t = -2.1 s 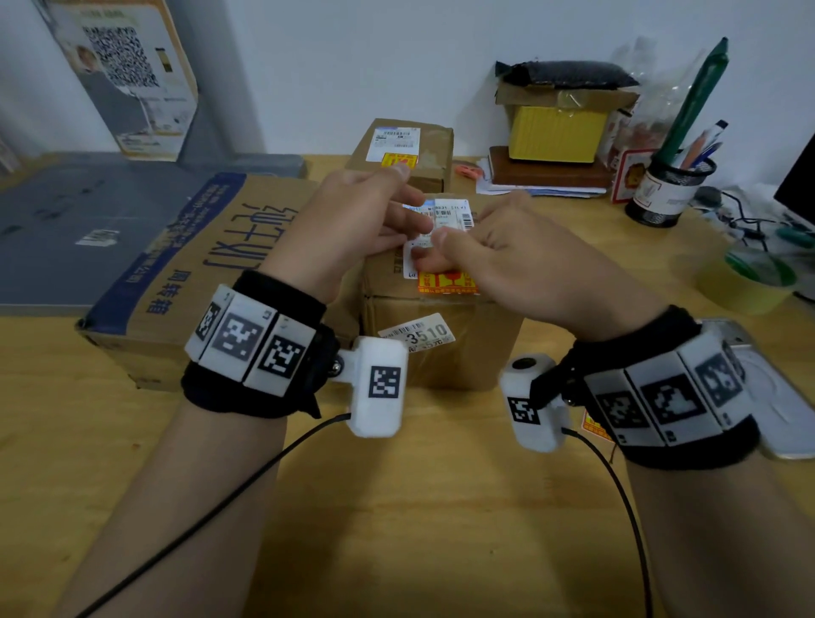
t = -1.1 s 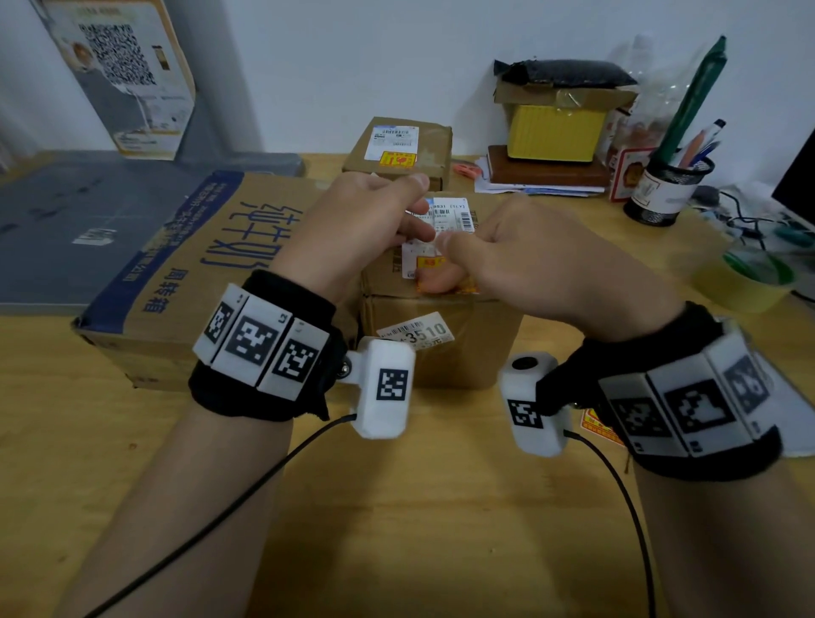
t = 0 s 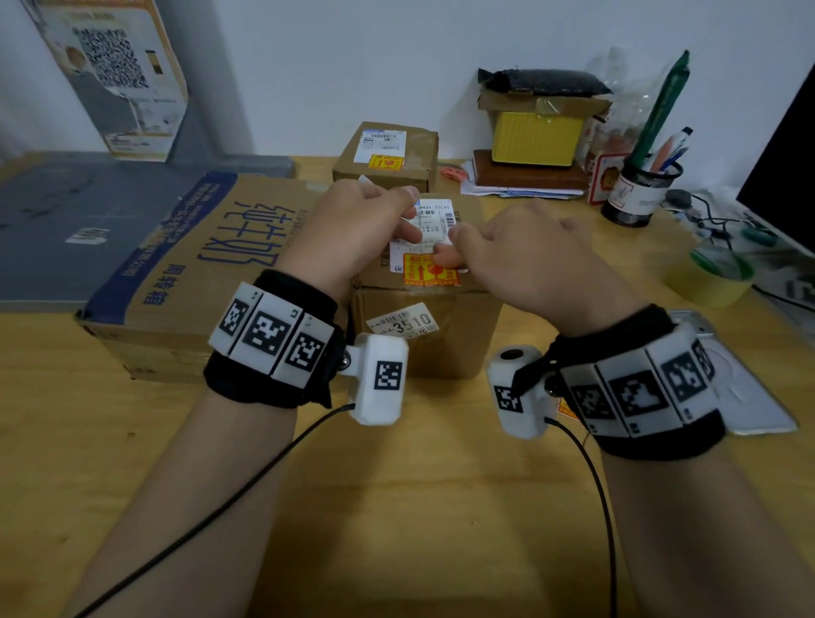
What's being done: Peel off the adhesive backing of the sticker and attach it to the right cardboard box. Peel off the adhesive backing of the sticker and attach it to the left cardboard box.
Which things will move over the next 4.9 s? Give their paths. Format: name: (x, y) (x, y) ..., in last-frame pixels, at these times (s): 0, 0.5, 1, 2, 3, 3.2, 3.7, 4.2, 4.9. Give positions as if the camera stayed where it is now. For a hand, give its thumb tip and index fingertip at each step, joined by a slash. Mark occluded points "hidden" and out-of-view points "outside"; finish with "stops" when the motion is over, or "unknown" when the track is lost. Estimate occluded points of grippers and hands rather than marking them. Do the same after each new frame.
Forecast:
small cardboard box with 3510 label: (424, 296) (424, 296) (427, 291) (507, 200) (509, 184) stops
large cardboard box with blue print: (197, 265) (197, 265) (197, 265) (197, 265) (257, 271) (269, 275) (407, 288) (429, 279) (429, 279)
yellow and red fragile sticker: hidden hidden hidden hidden hidden hidden hidden (592, 391) (581, 378)
left hand: (415, 187)/(420, 214) (408, 171)/(427, 221) (362, 245)/(379, 208) (463, 207)/(475, 166) (246, 266)/(254, 252) (243, 271)/(242, 259) (387, 265)/(392, 246) (507, 269)/(530, 261) (530, 275)/(549, 278)
right hand: (454, 224)/(456, 265) (474, 237)/(491, 285) (483, 256)/(491, 276) (526, 202)/(525, 185) (333, 277)/(323, 270) (328, 298)/(317, 275) (453, 294)/(467, 257) (566, 376)/(605, 349) (584, 386)/(596, 351)

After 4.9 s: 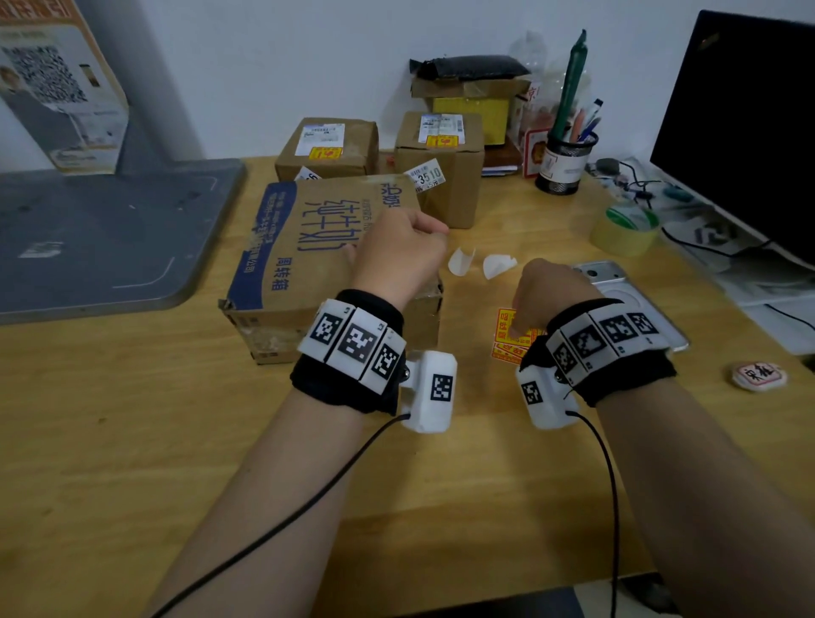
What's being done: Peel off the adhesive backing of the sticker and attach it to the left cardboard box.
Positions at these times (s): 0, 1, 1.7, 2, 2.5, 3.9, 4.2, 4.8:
yellow and red fragile sticker: (512, 327) (361, 179) (359, 166) (357, 171) (361, 149) (365, 150) (364, 146) (363, 141)
left hand: (445, 236)/(460, 236) (349, 172)/(346, 179) (350, 151)/(359, 150) (353, 158)/(361, 164) (357, 147)/(366, 152) (361, 149)/(372, 150) (363, 147)/(374, 144) (359, 143)/(370, 136)
right hand: (516, 334)/(525, 303) (382, 167)/(383, 179) (366, 175)/(373, 172) (357, 175)/(368, 170) (366, 162)/(365, 165) (375, 151)/(366, 171) (373, 149)/(372, 167) (373, 142)/(367, 157)

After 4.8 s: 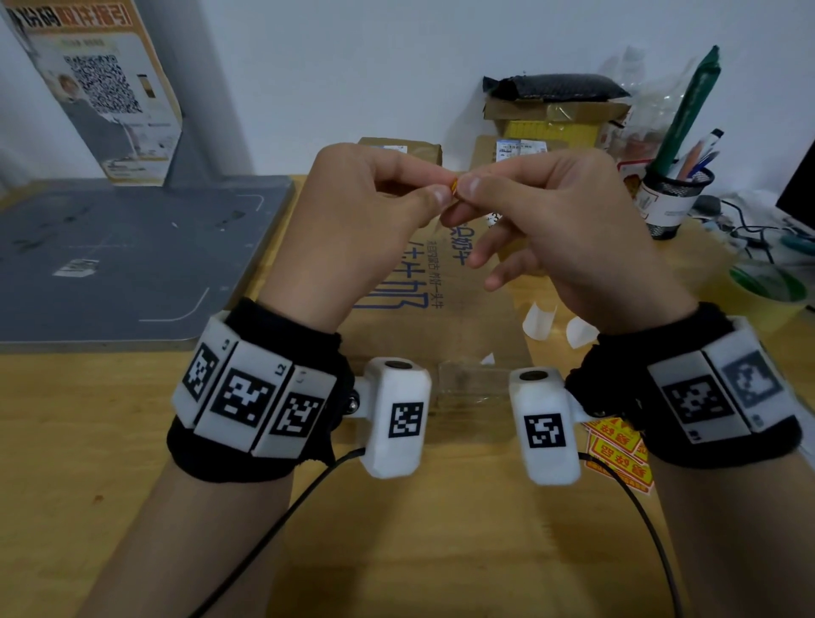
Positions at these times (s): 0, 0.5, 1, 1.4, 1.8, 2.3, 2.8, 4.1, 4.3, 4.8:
yellow and red fragile sticker: (455, 187) (455, 189) (457, 193) (456, 192) (466, 199) (460, 193) (448, 195) (453, 256) (448, 264) (442, 214)
white sticker backing paper: hidden hidden hidden hidden hidden hidden (471, 193) (563, 351) stops
left hand: (445, 186)/(462, 179) (445, 188)/(462, 181) (449, 189)/(467, 183) (448, 189)/(466, 180) (456, 199)/(467, 193) (452, 175)/(465, 188) (420, 182)/(436, 173) (442, 224)/(466, 215) (446, 237)/(478, 221) (417, 225)/(430, 243)
right hand: (463, 187)/(453, 204) (467, 191)/(457, 206) (464, 191)/(457, 204) (466, 184)/(455, 206) (468, 199)/(462, 216) (469, 194)/(468, 220) (495, 190)/(485, 209) (457, 204)/(470, 235) (459, 216)/(470, 243) (482, 198)/(476, 221)

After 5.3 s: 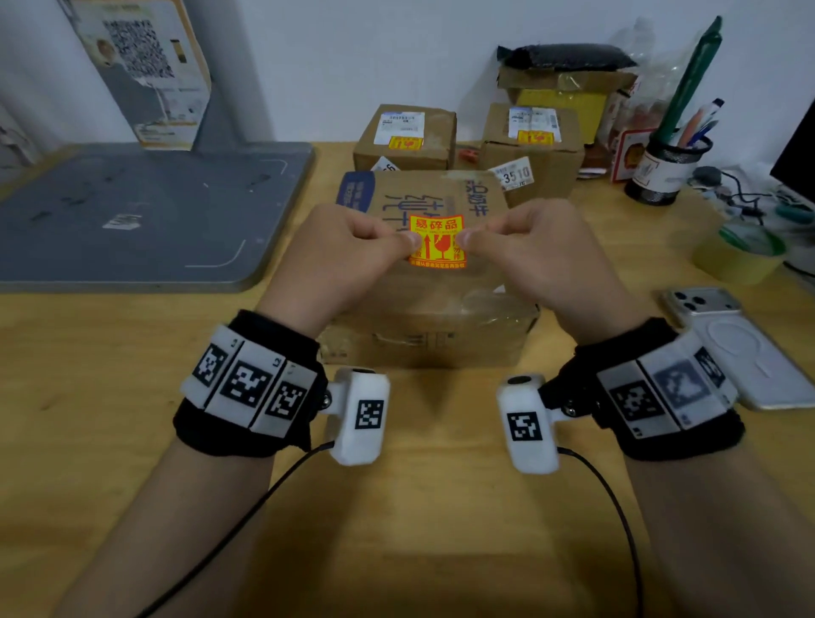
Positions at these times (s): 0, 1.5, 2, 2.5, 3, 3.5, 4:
yellow and red fragile sticker: (437, 242) (431, 269) (432, 269) (422, 279) stops
left hand: (418, 228)/(411, 259) (421, 263)/(401, 276) (428, 264)/(403, 280) (393, 261)/(405, 265) (388, 266)/(399, 263) (393, 269)/(403, 263) (421, 287)/(436, 283)
right hand: (461, 227)/(472, 255) (444, 261)/(459, 279) (444, 268)/(465, 274) (426, 254)/(404, 279) (423, 253)/(414, 283) (455, 246)/(447, 275) (464, 247)/(473, 280)

